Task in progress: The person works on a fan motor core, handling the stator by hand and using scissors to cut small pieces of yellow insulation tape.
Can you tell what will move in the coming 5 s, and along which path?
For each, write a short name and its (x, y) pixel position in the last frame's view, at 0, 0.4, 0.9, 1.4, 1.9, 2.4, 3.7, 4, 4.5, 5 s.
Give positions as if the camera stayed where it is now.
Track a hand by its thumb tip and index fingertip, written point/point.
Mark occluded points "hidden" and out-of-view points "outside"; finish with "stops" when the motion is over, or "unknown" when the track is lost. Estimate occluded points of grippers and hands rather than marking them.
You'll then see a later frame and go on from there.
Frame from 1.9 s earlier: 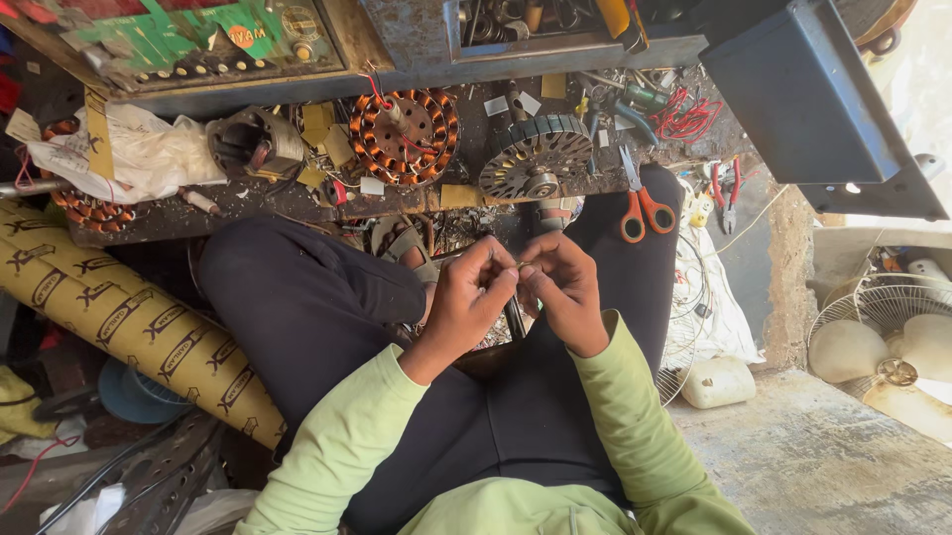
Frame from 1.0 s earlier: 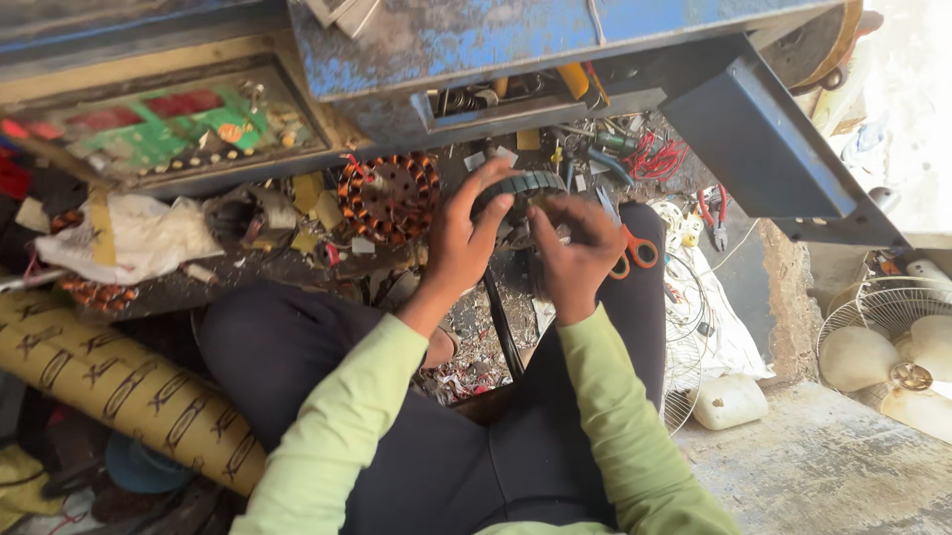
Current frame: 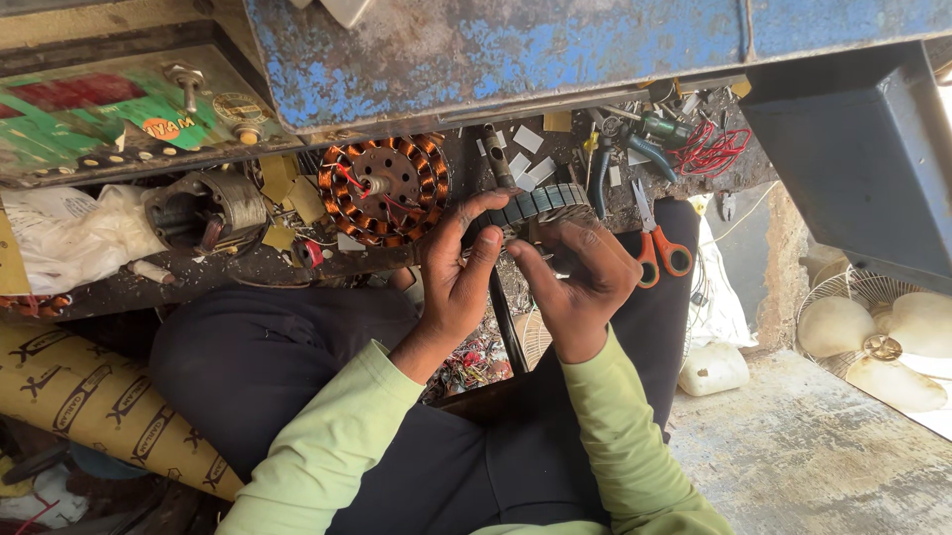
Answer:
orange-handled scissors: (654, 238) (654, 238) (654, 238) (654, 238) (654, 238) (654, 238) (635, 480) (607, 450) (558, 472) (558, 472)
small yellow insulation piece: hidden (540, 245) (530, 239) (534, 251) (537, 263) (541, 275) outside (575, 509) (544, 463) (542, 467)
left hand: (492, 227)/(501, 199) (497, 231)/(503, 197) (528, 249)/(501, 193) (528, 239)/(514, 195) (531, 239)/(515, 193) (536, 312)/(517, 273) outside (561, 485)/(567, 460) (535, 472)/(543, 452) (533, 472)/(545, 453)
right hand: (516, 245)/(547, 232) (548, 242)/(556, 224) (544, 248)/(546, 231) (540, 250)/(541, 224) (537, 248)/(543, 225) (564, 279)/(567, 269) outside/(619, 499) (574, 503)/(606, 466) outside/(536, 477) (546, 534)/(539, 480)

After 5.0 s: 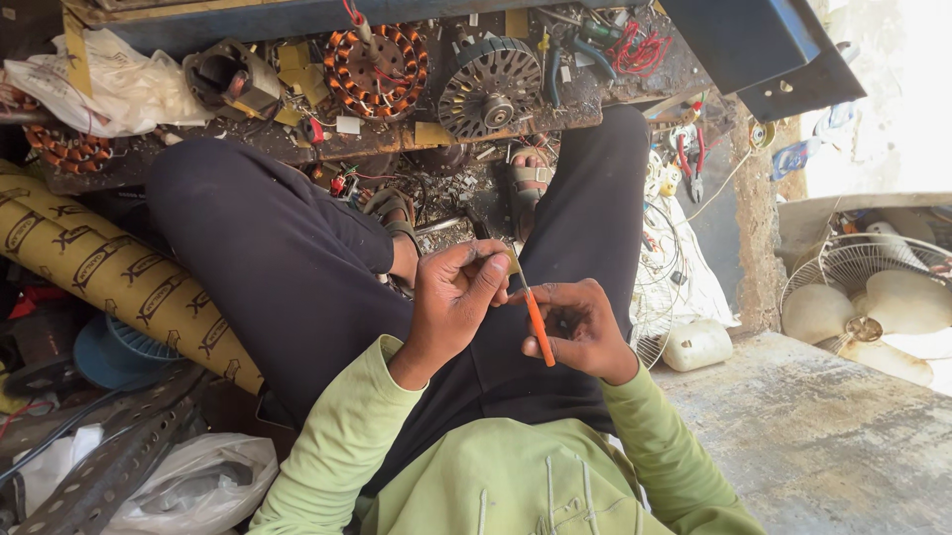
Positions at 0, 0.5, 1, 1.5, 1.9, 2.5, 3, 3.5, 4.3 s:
orange-handled scissors: (531, 305) (532, 305) (532, 298) (556, 245) (597, 137) stops
small yellow insulation piece: (512, 263) (512, 268) (507, 264) (497, 248) (490, 231) (494, 209) hidden hidden hidden
left hand: (503, 261)/(514, 257) (503, 259)/(513, 258) (502, 257)/(511, 258) (491, 245)/(499, 243) (473, 231)/(481, 221) (480, 218)/(487, 201) (475, 79)/(476, 43) (468, 67)/(480, 55) (485, 94)/(473, 29)
right hand: (522, 348)/(513, 304) (522, 342)/(518, 306) (528, 328)/(526, 296) (545, 274)/(547, 249) (593, 137)/(617, 151) (484, 229)/(495, 196) (506, 100)/(521, 91) (488, 102)/(499, 96) (502, 100)/(497, 84)

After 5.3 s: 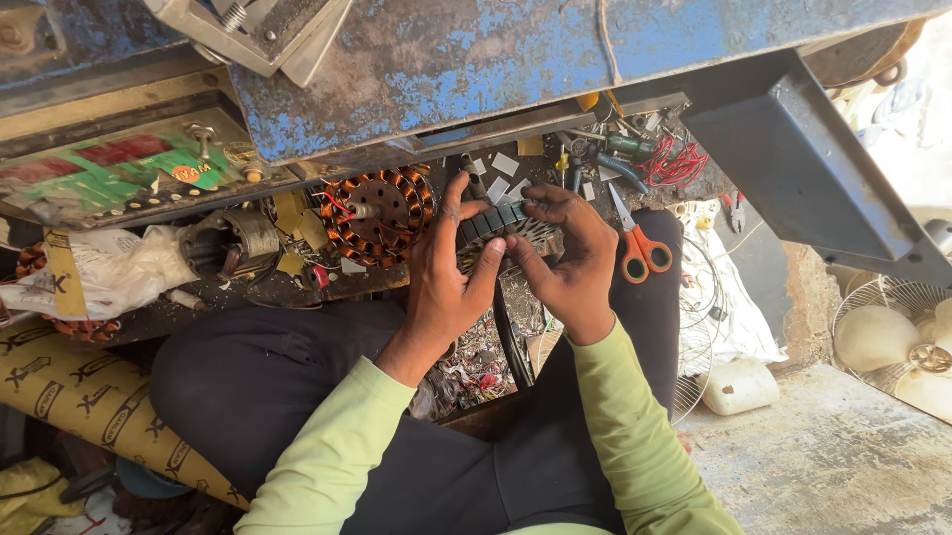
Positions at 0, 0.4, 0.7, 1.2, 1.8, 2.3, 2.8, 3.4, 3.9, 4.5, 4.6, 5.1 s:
grey slotted stator core with shaft: (503, 232) (503, 232) (502, 234) (504, 214) (502, 220) (501, 219) (501, 217) (505, 248) (507, 280) (503, 272) stops
left hand: (498, 238)/(463, 174) (495, 240)/(463, 179) (490, 241)/(457, 179) (492, 228)/(457, 166) (491, 234)/(475, 190) (493, 234)/(473, 203) (492, 232)/(477, 204) (490, 261)/(472, 257) (497, 297)/(478, 284) (505, 311)/(486, 299) (505, 312)/(486, 299) (488, 298)/(479, 245)
right hand: (508, 240)/(532, 214) (518, 246)/(529, 211) (512, 245)/(505, 208) (512, 233)/(509, 202) (512, 243)/(502, 202) (506, 248)/(497, 203) (501, 247)/(499, 200) (498, 273)/(501, 234) (519, 291)/(513, 253) (525, 276)/(523, 253) (522, 279)/(521, 251) (505, 280)/(515, 251)

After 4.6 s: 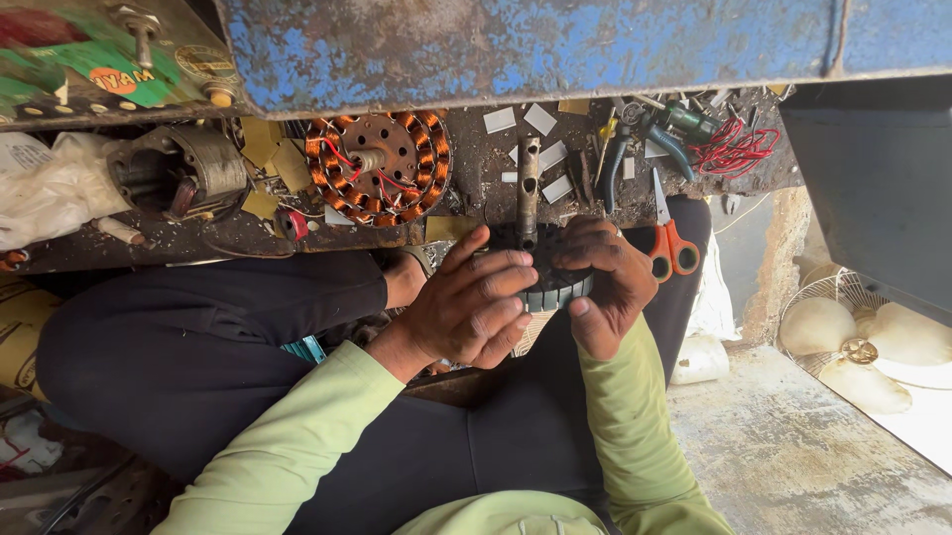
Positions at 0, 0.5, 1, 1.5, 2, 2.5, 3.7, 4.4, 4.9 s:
grey slotted stator core with shaft: (533, 270) (539, 280) (552, 255) (561, 244) (558, 233) (527, 195) (554, 236) (528, 246) (528, 246)
left hand: (528, 317)/(517, 308) (523, 311)/(527, 250) (535, 264)/(539, 217) (545, 247)/(532, 189) (543, 238)/(526, 199) (494, 186)/(489, 163) (200, 211)/(175, 196) (315, 150)/(298, 110) (295, 139)/(284, 115)
right hand: (570, 300)/(567, 259) (537, 285)/(559, 257) (551, 272)/(573, 240) (557, 272)/(577, 225) (551, 263)/(570, 221) (566, 219)/(560, 163) (625, 197)/(625, 165) (628, 205)/(634, 174) outside/(940, 458)

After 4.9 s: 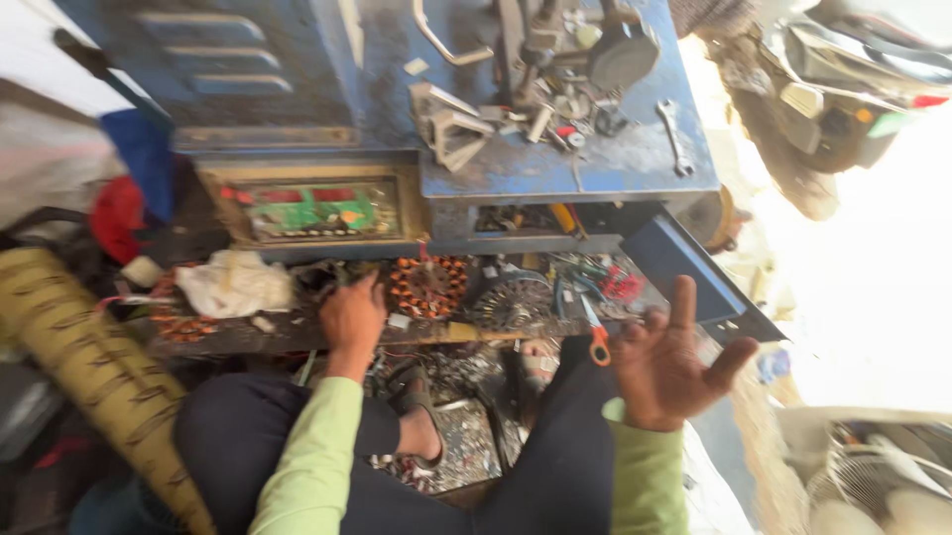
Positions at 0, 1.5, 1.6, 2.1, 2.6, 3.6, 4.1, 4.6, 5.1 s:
orange-handled scissors: (598, 334) (598, 334) (598, 334) (587, 344) (582, 341) (550, 424) (560, 439) (502, 436) (515, 435)
small yellow insulation piece: hidden (374, 324) (424, 352) (475, 381) (463, 375) (450, 359) (458, 360) hidden hidden
left hand: (379, 287)/(374, 279) (397, 321)/(390, 321) (448, 348)/(444, 344) (481, 394)/(482, 389) (489, 386)/(481, 387) (475, 367)/(468, 355) (472, 361)/(477, 351) (491, 362)/(488, 353) (500, 376)/(499, 366)
right hand: (754, 348)/(681, 296) (663, 369)/(623, 338) (665, 380)/(613, 342) (580, 363)/(591, 348) (580, 340)/(589, 336) (534, 442)/(537, 416) (549, 472)/(557, 423) (505, 454)/(498, 439) (505, 467)/(508, 431)

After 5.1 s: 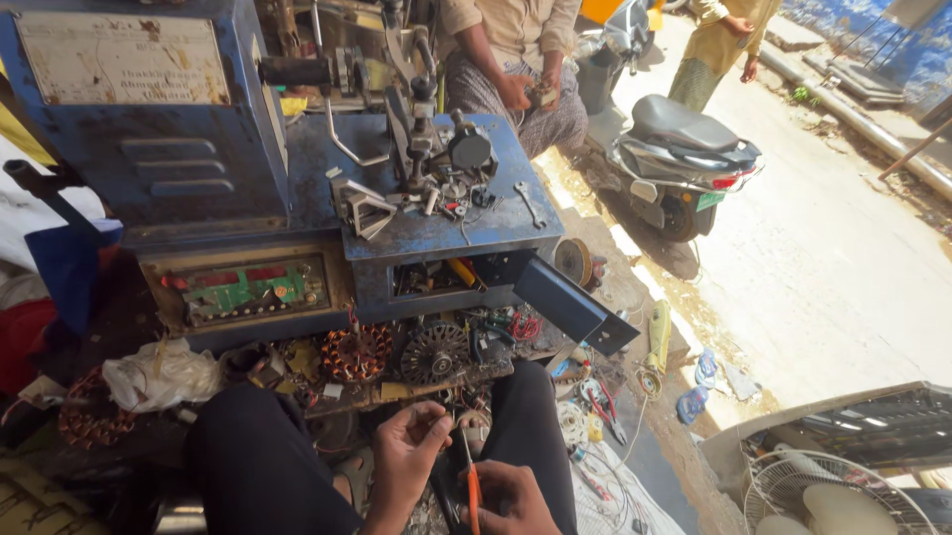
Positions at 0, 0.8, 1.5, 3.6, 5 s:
orange-handled scissors: (472, 479) (466, 457) (470, 456) (517, 389) (517, 389)
small yellow insulation piece: hidden (448, 415) (449, 422) (405, 482) hidden
left hand: (447, 420)/(444, 413) (448, 419)/(447, 413) (451, 424)/(451, 418) (389, 484)/(394, 474) (432, 468)/(429, 460)
right hand: (467, 513)/(465, 481) (466, 495)/(456, 452) (471, 495)/(457, 456) (495, 413)/(499, 403) (459, 445)/(457, 443)

